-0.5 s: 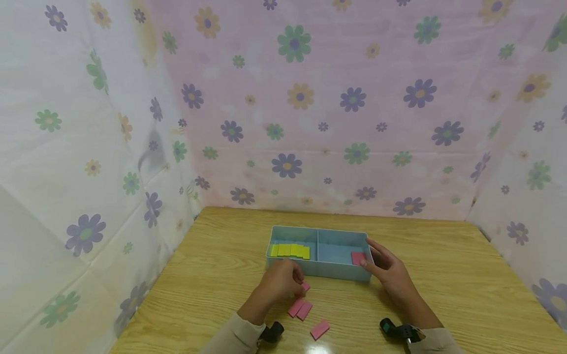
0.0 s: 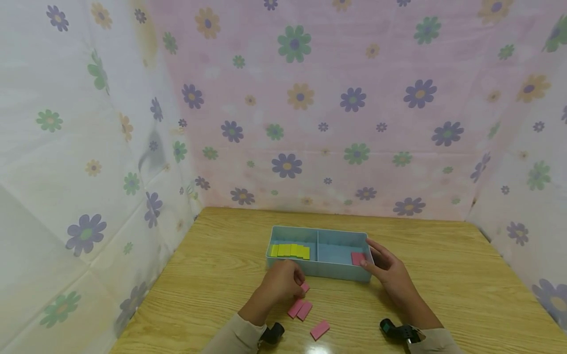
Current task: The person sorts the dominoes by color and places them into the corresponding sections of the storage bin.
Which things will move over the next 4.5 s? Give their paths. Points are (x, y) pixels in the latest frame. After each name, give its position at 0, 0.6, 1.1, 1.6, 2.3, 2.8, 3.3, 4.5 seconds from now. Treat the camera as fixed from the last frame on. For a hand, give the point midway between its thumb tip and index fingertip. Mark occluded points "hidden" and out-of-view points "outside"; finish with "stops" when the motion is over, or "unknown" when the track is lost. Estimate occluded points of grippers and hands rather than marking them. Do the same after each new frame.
pink domino: (303, 289) (304, 288) (312, 283) (318, 274) (323, 262) (327, 254) (334, 248) (346, 247)
left hand: (309, 292) (311, 289) (317, 281) (324, 273) (329, 260) (332, 253) (340, 245) (354, 244)

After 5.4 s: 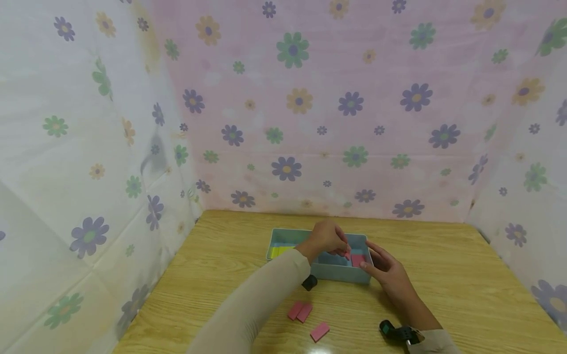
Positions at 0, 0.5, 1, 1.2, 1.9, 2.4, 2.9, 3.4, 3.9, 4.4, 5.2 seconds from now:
left hand: (355, 249) (357, 250) (356, 243) (359, 244) (356, 242) (354, 242) (357, 242) (357, 243) (355, 241) (345, 238) (311, 282)

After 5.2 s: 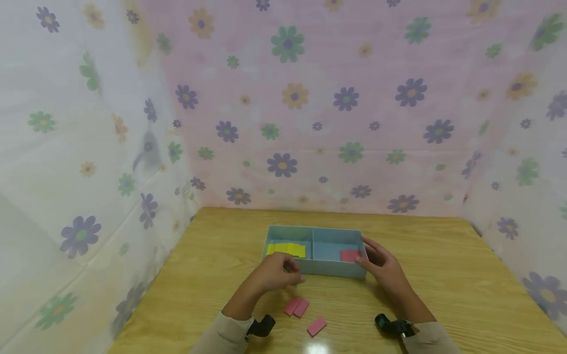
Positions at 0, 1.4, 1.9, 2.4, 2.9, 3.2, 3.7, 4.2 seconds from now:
pink domino: (292, 306) (294, 303) (294, 300) (294, 299) (296, 294) (301, 288) (309, 273) (318, 259)
left hand: (307, 278) (302, 299) (302, 296) (302, 295) (303, 292) (306, 285) (313, 270) (321, 254)

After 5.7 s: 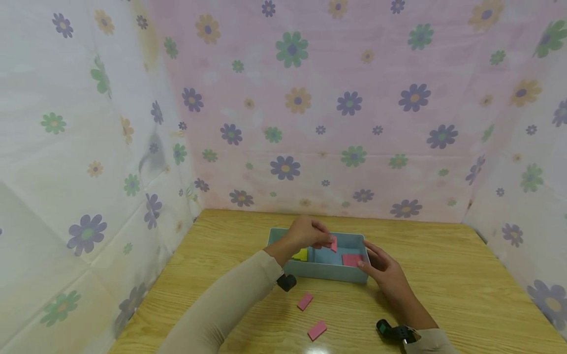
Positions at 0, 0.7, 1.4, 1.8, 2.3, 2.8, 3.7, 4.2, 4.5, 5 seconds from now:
pink domino: (334, 244) (335, 244) (338, 250) (337, 258) stops
left hand: (338, 239) (340, 240) (345, 245) (345, 245) (351, 236) (351, 234) (350, 233) (349, 233) (336, 239) (317, 256)

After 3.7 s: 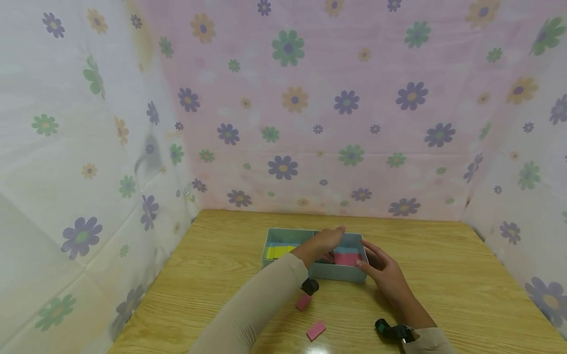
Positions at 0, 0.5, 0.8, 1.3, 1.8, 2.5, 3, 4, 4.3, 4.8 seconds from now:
pink domino: (303, 302) (303, 302) (303, 302) (303, 302) (303, 302) (304, 302) (306, 303) (307, 303) (308, 301) (314, 292)
left hand: (348, 232) (347, 233) (334, 239) (316, 256) (311, 282) (312, 300) (312, 303) (311, 302) (313, 300) (318, 288)

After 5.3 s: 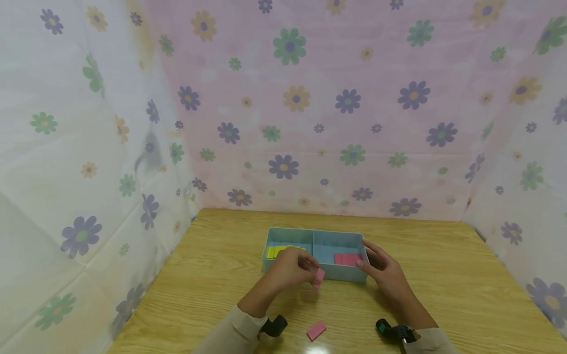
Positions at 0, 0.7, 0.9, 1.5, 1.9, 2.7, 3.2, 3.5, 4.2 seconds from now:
pink domino: (319, 278) (326, 256) (328, 249) (332, 244) (334, 244) (333, 250) (333, 251) (333, 254) (334, 256)
left hand: (325, 275) (332, 253) (334, 247) (338, 241) (340, 241) (340, 247) stops

